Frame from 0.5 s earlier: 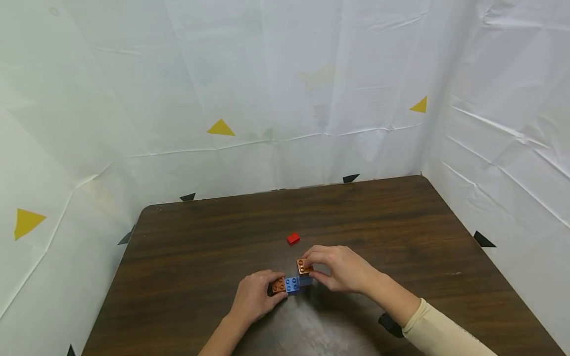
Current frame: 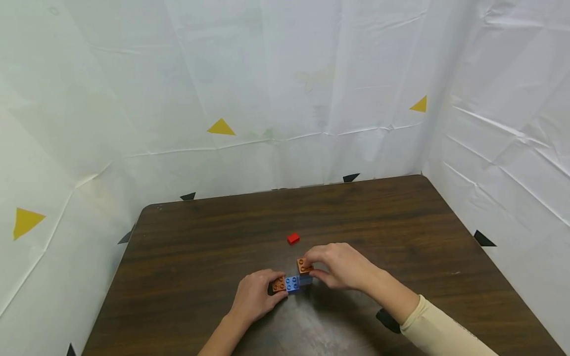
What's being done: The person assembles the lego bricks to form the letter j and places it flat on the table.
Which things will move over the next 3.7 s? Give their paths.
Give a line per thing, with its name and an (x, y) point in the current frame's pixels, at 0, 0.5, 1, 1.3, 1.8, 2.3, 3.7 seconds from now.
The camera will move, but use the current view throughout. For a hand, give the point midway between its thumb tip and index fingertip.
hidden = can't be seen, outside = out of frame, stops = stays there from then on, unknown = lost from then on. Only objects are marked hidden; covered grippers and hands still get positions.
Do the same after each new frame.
right hand: (308, 268) (310, 268) (309, 268) (307, 266) (307, 265) (306, 252) (305, 254)

